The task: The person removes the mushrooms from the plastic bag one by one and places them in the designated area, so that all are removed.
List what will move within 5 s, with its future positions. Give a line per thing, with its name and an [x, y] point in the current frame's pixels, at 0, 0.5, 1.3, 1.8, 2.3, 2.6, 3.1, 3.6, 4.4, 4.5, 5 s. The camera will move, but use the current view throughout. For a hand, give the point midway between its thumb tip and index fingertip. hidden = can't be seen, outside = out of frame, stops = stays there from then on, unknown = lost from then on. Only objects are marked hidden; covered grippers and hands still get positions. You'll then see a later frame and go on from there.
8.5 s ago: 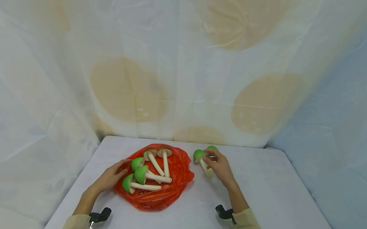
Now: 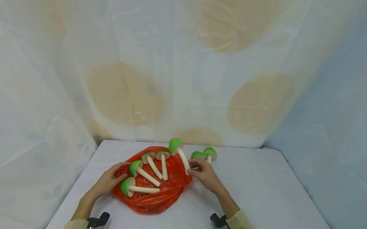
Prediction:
green-capped mushroom with curved white stem: [181, 153] [186, 151] [201, 146] [211, 145] [217, 144] [223, 144] [230, 148] [227, 155] [226, 158] stops
right hand: [188, 167] [193, 163] [203, 159] [212, 157] [217, 156] [222, 156] [229, 160] [230, 164] [229, 167] stops

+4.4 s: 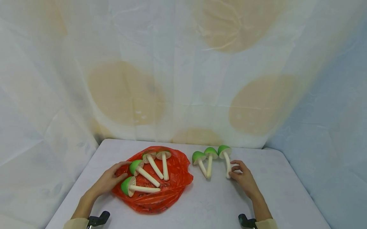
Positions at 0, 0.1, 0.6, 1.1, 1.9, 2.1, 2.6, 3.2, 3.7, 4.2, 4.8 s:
right hand: [231, 167] [231, 167] [230, 167] [230, 168] [230, 169] [230, 169] [230, 167] [226, 163] [211, 162] [194, 162] [176, 169]

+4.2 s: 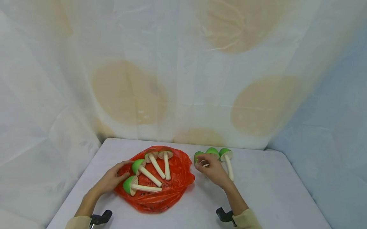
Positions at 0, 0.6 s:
right hand: [196, 162] [178, 168]

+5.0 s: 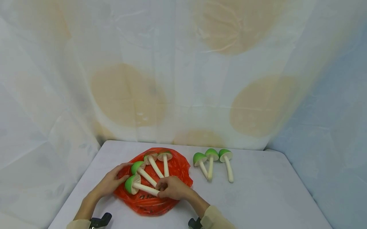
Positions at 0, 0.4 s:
green-capped mushroom with straight white stem: [140, 187] [143, 178]

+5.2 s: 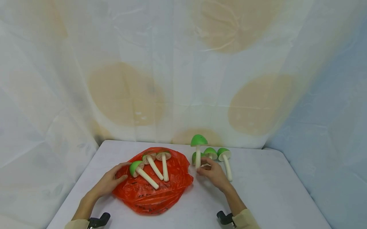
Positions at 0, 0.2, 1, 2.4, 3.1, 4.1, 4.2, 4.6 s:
green-capped mushroom with straight white stem: [198, 149] [202, 149] [217, 148] [232, 149] [239, 151] [238, 154] [239, 154] [240, 157]
right hand: [198, 166] [200, 166] [212, 162] [229, 160] [236, 160] [238, 163] [239, 163] [242, 166]

